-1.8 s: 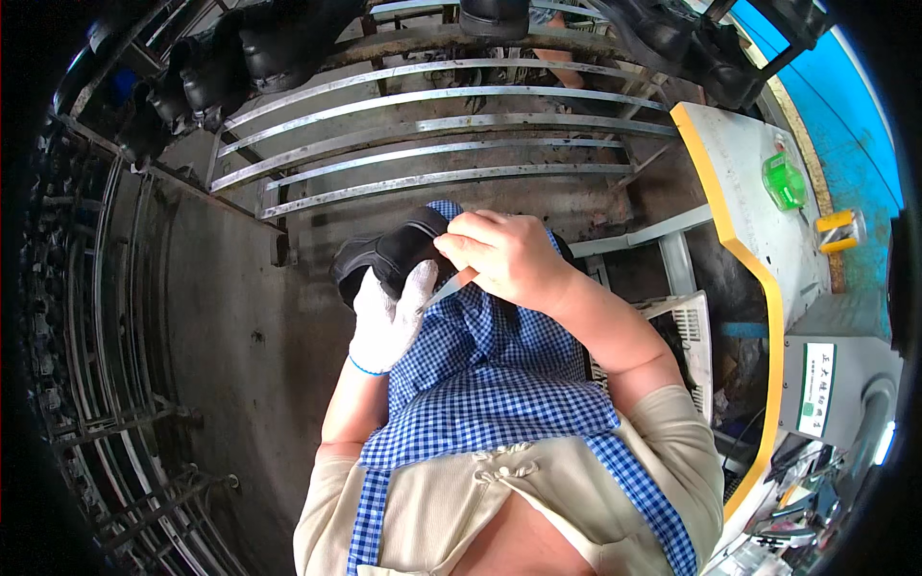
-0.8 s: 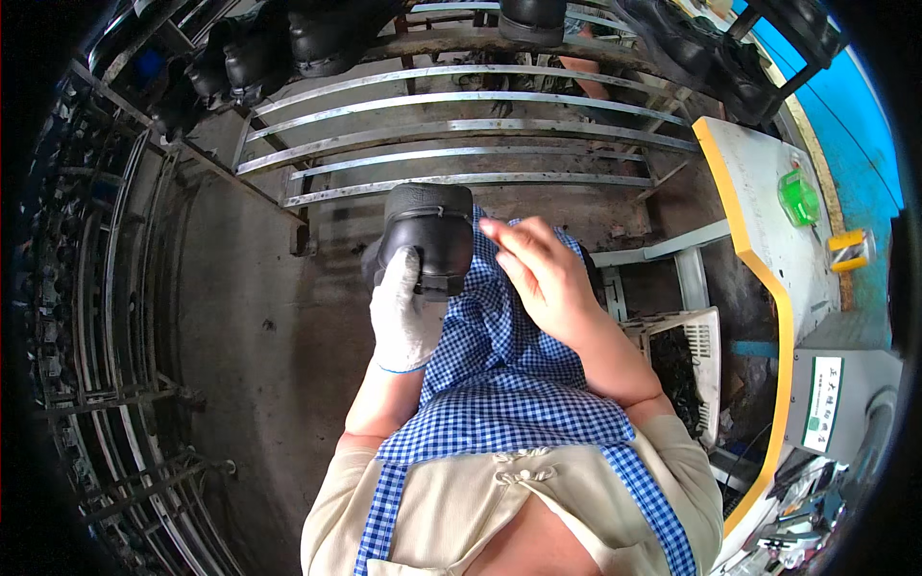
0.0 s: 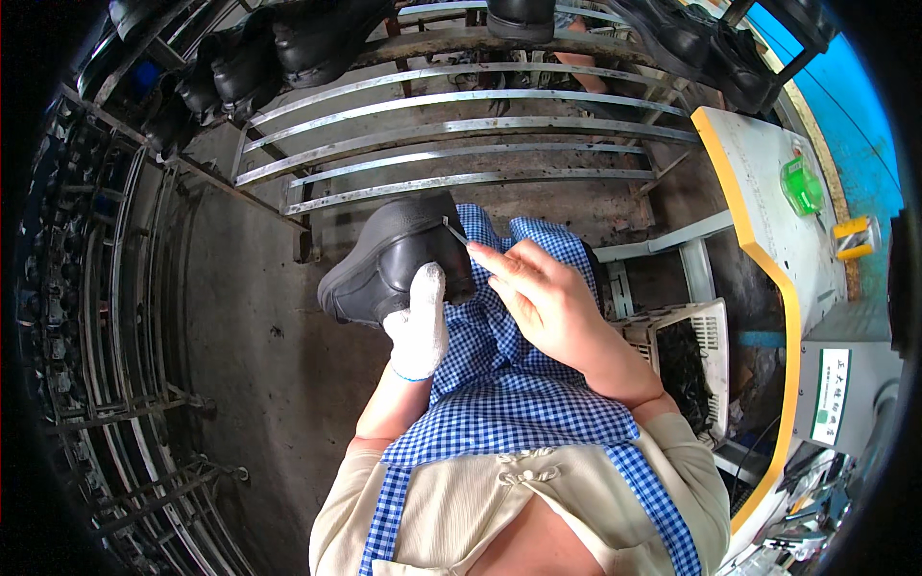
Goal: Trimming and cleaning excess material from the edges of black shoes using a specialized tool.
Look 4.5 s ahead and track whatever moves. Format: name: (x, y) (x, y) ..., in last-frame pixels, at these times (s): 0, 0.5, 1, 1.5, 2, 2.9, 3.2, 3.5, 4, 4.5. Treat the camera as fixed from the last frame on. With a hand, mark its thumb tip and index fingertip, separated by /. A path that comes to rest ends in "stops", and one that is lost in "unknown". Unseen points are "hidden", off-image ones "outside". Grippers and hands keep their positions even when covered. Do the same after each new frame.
black leather shoe: (401, 259) (439, 253) (560, 235) (534, 234) (500, 237) (611, 17) (618, 21) stops
black leather shoe: (520, 17) (520, 17) (520, 17) (520, 17) (520, 17) (520, 17) (520, 17) (520, 17) (540, 97) (500, 248)
yellow-handled trimming knife: (467, 242) (521, 209) (596, 262) (556, 251) (583, 182) (612, 94) (595, 100) outside hidden hidden
left hand: (431, 273)/(417, 240) (457, 284)/(449, 244) (511, 246)/(530, 232) (502, 249)/(518, 230) (551, 331)/(562, 300) outside outside outside (447, 125)/(476, 117) (497, 212)/(480, 159)
right hand: (495, 286)/(472, 246) (515, 241)/(513, 204) (567, 274)/(581, 235) (564, 245)/(560, 232) (567, 311)/(539, 276) (663, 68)/(609, 62) (561, 83)/(545, 89) (529, 0)/outside (542, 219)/(575, 202) (566, 281)/(562, 248)

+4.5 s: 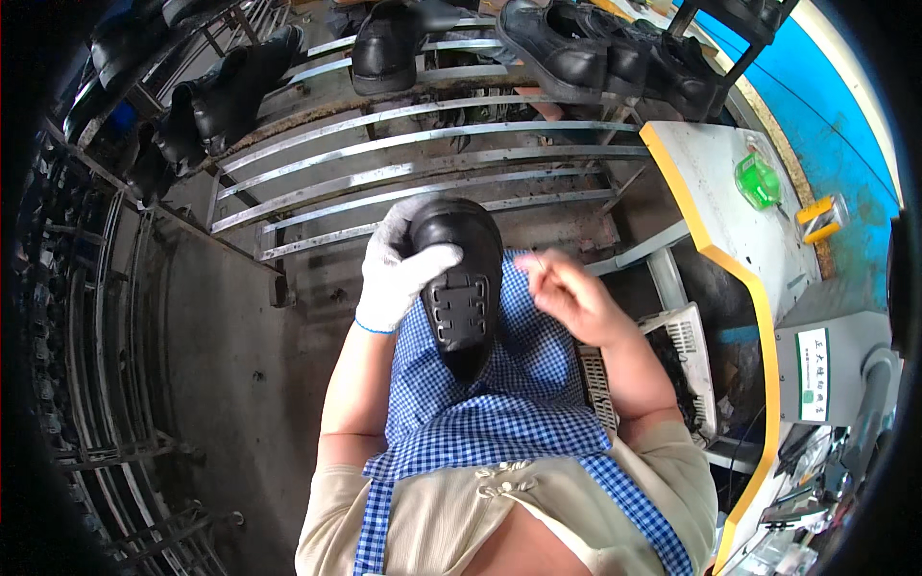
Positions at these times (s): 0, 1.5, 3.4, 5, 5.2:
black leather shoe: (460, 285) (456, 344) (436, 338) (438, 260) (442, 263)
yellow-handled trimming knife: hidden (504, 298) (494, 283) (524, 225) (515, 227)
left hand: (454, 252)/(436, 202) (463, 333)/(448, 272) (442, 319)/(427, 265) (361, 309)/(388, 302) (368, 309)/(389, 297)
right hand: (526, 310)/(519, 279) (547, 313)/(515, 297) (527, 298)/(499, 284) (477, 274)/(485, 213) (476, 284)/(486, 204)

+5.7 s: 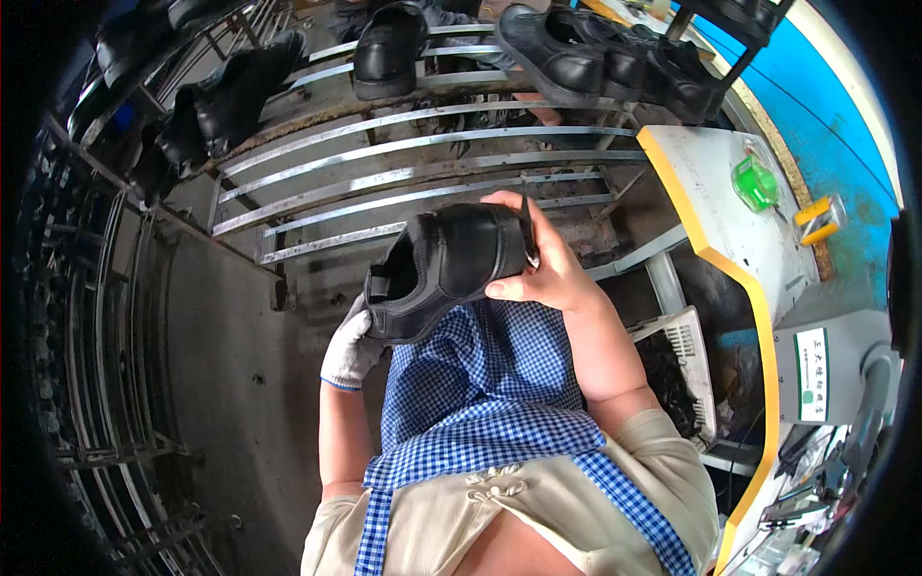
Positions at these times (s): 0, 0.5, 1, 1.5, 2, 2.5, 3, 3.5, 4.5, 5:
black leather shoe: (444, 268) (415, 298) (406, 291) (395, 281) (394, 280) (412, 287) (404, 260) (498, 153) (476, 43) (476, 43)
black leather shoe: (389, 50) (389, 50) (389, 50) (389, 50) (389, 50) (389, 50) (389, 50) (389, 50) (361, 30) (437, 187)
yellow-handled trimming knife: (529, 235) (468, 269) (464, 293) (460, 319) (452, 303) (489, 339) hidden hidden (487, 169) hidden
left hand: (366, 311)/(378, 283) (396, 304)/(414, 273) (405, 308)/(413, 274) (418, 309)/(414, 274) (422, 298)/(415, 282) (431, 308)/(433, 288) (363, 260)/(387, 238) (470, 269)/(470, 223) (416, 58)/(403, 26) (460, 279)/(444, 243)
right hand: (486, 295)/(483, 202) (450, 311)/(430, 257) (451, 269)/(454, 264) (457, 295)/(433, 271) (454, 272)/(447, 264) (471, 308)/(477, 299) (469, 321)/(482, 292) (512, 244)/(512, 217) (464, 176)/(443, 187) (494, 232)/(444, 242)

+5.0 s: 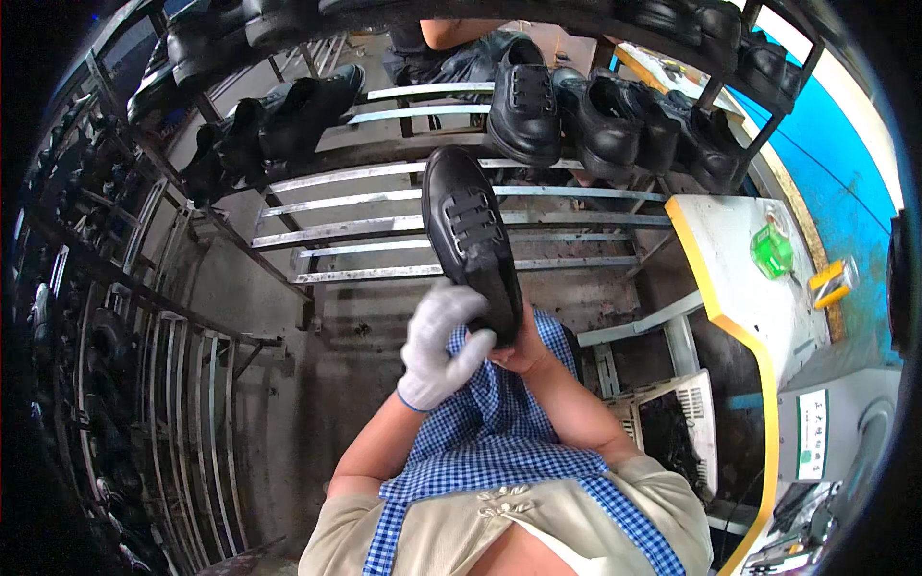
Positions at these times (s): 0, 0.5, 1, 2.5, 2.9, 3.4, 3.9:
black leather shoe: (471, 242) (463, 335) (410, 327) (435, 317) (435, 298) stops
yellow-handled trimming knife: hidden hidden hidden hidden hidden (511, 238) (507, 265)
left hand: (484, 329)/(473, 295) (441, 310)/(418, 265) (325, 293)/(340, 278) (396, 351)/(416, 343) (389, 350)/(415, 344) (363, 347)/(403, 345) (376, 337)/(400, 325)
right hand: (519, 289)/(471, 294) (519, 357)/(497, 360) (502, 394)/(501, 324) (451, 353)/(478, 266) (441, 309)/(479, 235) (467, 270)/(492, 224) (464, 325)/(479, 228)

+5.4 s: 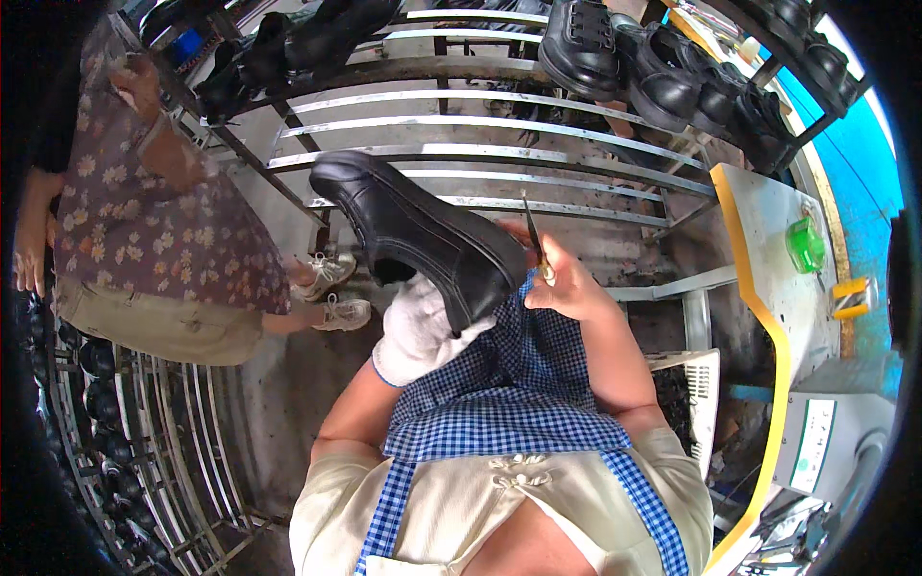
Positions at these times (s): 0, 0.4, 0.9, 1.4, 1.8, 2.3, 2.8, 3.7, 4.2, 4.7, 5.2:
black leather shoe: (425, 238) (440, 237) (475, 266) (467, 282) (523, 166) (510, 34) stops
black leather shoe: hidden hidden hidden (416, 10) (416, 10) (416, 10) (416, 10) (410, 264) (412, 261) (416, 251) (436, 236)
yellow-handled trimming knife: (536, 242) (524, 238) hidden hidden hidden (499, 107) (499, 201) (483, 237) (482, 255) (473, 342) (548, 293)
left hand: (492, 327)/(487, 284) (500, 340)/(515, 313) (381, 257)/(349, 210) (413, 248)/(390, 200) (419, 246)/(404, 212) (423, 258)/(423, 239) (392, 30)/outside (363, 238)/(411, 222) (425, 267)/(444, 232) (424, 260)/(434, 234) (413, 242)/(434, 217)
right hand: (512, 311)/(505, 225) (519, 289)/(502, 245) (589, 287)/(528, 276) (531, 323)/(502, 319) (568, 237)/(507, 232) (544, 73)/(483, 72) (482, 199)/(466, 212) (448, 270)/(446, 215) (478, 260)/(462, 226) (471, 324)/(477, 313) (529, 307)/(528, 291)

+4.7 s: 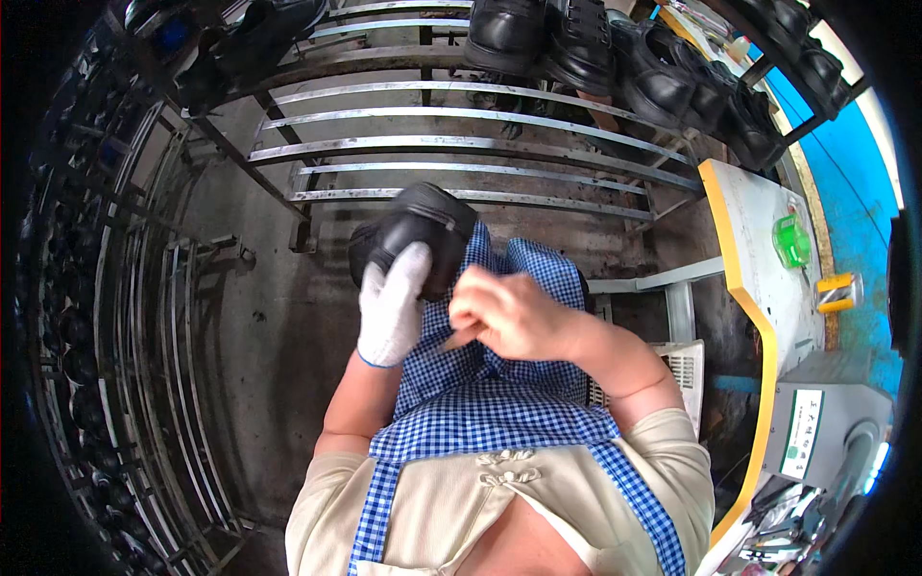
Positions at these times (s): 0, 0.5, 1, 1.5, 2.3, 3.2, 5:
black leather shoe: (418, 240) (440, 224) (443, 242) (484, 246) (474, 246) (469, 314) (421, 243)
yellow-handled trimming knife: (465, 336) (540, 285) (487, 273) hidden hidden (487, 256) hidden
left hand: (416, 251)/(425, 225) (405, 233)/(425, 208) (442, 258)/(453, 231) (450, 258)/(463, 233) (436, 266)/(397, 222) (460, 288)/(437, 220) (305, 204)/(346, 189)
right hand: (463, 317)/(470, 305) (521, 300)/(520, 283) (496, 247)/(480, 240) (530, 242)/(521, 244) (539, 285)/(503, 275) (524, 266)/(498, 245) (510, 341)/(518, 258)

